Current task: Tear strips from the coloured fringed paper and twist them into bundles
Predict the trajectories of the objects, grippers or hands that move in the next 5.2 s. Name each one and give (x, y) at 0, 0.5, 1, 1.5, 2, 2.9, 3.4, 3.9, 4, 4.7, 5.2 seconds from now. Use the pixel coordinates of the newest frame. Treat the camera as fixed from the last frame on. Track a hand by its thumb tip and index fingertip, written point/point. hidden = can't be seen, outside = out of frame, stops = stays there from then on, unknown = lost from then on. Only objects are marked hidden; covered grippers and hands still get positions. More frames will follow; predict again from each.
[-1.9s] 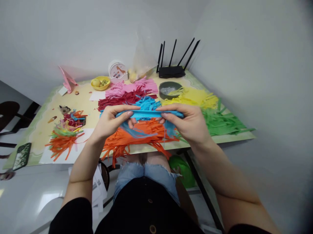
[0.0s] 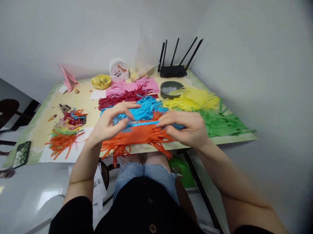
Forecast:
blue fringed paper sheet: (146, 124) (146, 121) (144, 132) (140, 124) (117, 117) (125, 122) (122, 130) (138, 124) (138, 127) (140, 131) (136, 134)
left hand: (134, 122)/(137, 124) (137, 120)/(138, 124) (128, 122)/(132, 121) (130, 108)/(131, 109) (107, 101)/(108, 106) (125, 108)/(123, 111) (125, 111)/(124, 112) (144, 110)/(141, 113) (144, 111)/(140, 114) (142, 115)/(139, 121) (144, 121)/(138, 122)
right hand: (166, 125)/(156, 130) (159, 127)/(150, 127) (134, 128)/(135, 128) (131, 112)/(130, 109) (166, 85)/(168, 85) (169, 86)/(168, 87) (163, 86)/(163, 92) (143, 113)/(146, 120) (142, 114)/(145, 120) (143, 116)/(138, 118) (143, 119)/(141, 119)

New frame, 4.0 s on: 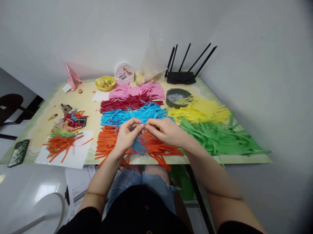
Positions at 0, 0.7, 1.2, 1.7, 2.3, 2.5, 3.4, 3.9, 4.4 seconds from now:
blue fringed paper sheet: (139, 141) (139, 160) (133, 167) (128, 174) (136, 171) (137, 171) (140, 155) (135, 164) (126, 166)
left hand: (148, 125)/(143, 126) (144, 132)/(140, 135) (146, 138)/(139, 137) (144, 138)/(138, 138) (143, 138)/(138, 137) (145, 138)/(141, 138) (143, 137)/(141, 139) (144, 141)/(139, 139) (140, 144)/(137, 141)
right hand: (145, 127)/(148, 134) (146, 132)/(140, 132) (145, 135)/(143, 135) (143, 137)/(141, 137) (144, 138)/(144, 134) (144, 139)/(143, 134) (143, 136)/(143, 137) (141, 138)/(141, 136) (139, 137)/(138, 140)

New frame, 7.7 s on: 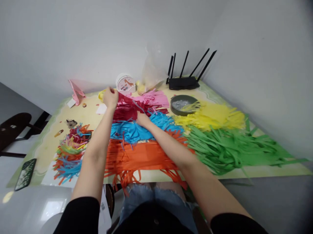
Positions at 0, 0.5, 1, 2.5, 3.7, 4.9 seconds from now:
dark red fringed paper sheet: (125, 101) (101, 92) (143, 137) (165, 153) (175, 172) (170, 164)
left hand: (114, 92)/(115, 93) (99, 90)/(97, 90) (139, 134)/(140, 130) (156, 155)/(148, 153) (155, 190)/(157, 181) (153, 173)/(159, 164)
right hand: (134, 119)/(136, 115) (142, 115)/(142, 117) (155, 134)/(150, 131) (179, 151)/(183, 151) (209, 182)/(197, 184) (190, 169)/(183, 166)

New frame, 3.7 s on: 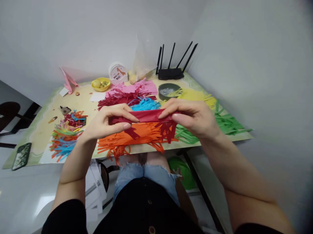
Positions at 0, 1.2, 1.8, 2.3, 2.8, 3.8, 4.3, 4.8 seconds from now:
dark red fringed paper sheet: (148, 116) (146, 115) (146, 113) (140, 119) (146, 120) (131, 92) (131, 103) (133, 105)
left hand: (134, 126)/(137, 124) (134, 118)/(139, 115) (135, 116)/(137, 112) (133, 120)/(134, 121) (135, 119)/(141, 120) (122, 84)/(123, 85) (131, 96)/(131, 98) (135, 98)/(132, 101)
right hand: (167, 116)/(161, 121) (158, 115)/(155, 115) (157, 114)/(153, 112) (156, 120)/(149, 122) (151, 119)/(145, 115) (157, 82)/(156, 84) (160, 93)/(163, 91) (160, 91)/(162, 90)

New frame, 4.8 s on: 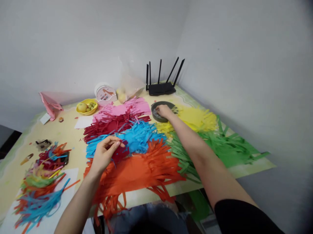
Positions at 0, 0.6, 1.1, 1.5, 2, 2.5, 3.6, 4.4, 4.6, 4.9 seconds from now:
dark red fringed paper sheet: (120, 150) (119, 152) (124, 181) (119, 197) (123, 210) (120, 227) (118, 232) (117, 225) (115, 227) (76, 217)
left hand: (122, 142)/(120, 143) (121, 141)/(121, 140) (131, 166)/(132, 166) (126, 184)/(126, 182) (123, 195)/(119, 189) (115, 213)/(117, 198) (108, 222)/(108, 202) (113, 211)/(116, 197) (115, 209)/(119, 198) (46, 227)/(50, 220)
right hand: (154, 112)/(155, 110) (159, 110)/(157, 108) (133, 175)/(136, 164) (125, 192)/(128, 182) (119, 199)/(123, 189) (113, 208)/(113, 205) (103, 219)/(108, 207) (111, 205)/(111, 207) (110, 201)/(111, 201) (117, 202)/(113, 188)

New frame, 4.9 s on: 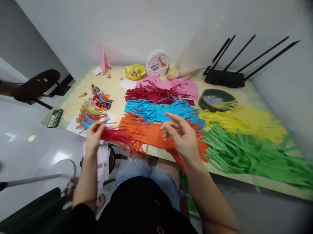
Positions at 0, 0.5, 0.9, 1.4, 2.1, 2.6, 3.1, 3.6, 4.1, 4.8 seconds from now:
dark red fringed paper sheet: (113, 135) (84, 123) (79, 118) (81, 121) stops
pink fringed paper sheet: (166, 86) (166, 86) (166, 86) (166, 86) (170, 79) (169, 79) (162, 58) (159, 38) (180, 105) (197, 111)
left hand: (104, 126)/(103, 126) (99, 123)/(102, 121) (100, 119)/(102, 116) (165, 85)/(165, 82) (165, 84)/(163, 82) (164, 79)/(162, 79) (155, 37)/(155, 38) (152, 51)/(150, 52) (172, 100)/(171, 101) (178, 106)/(179, 106)
right hand: (164, 126)/(162, 119) (169, 127)/(165, 128) (173, 113)/(170, 114) (171, 92)/(167, 91) (178, 79)/(175, 81) (164, 87)/(162, 84) (158, 87)/(159, 85) (171, 72)/(172, 62) (196, 102)/(188, 100) (222, 106)/(210, 102)

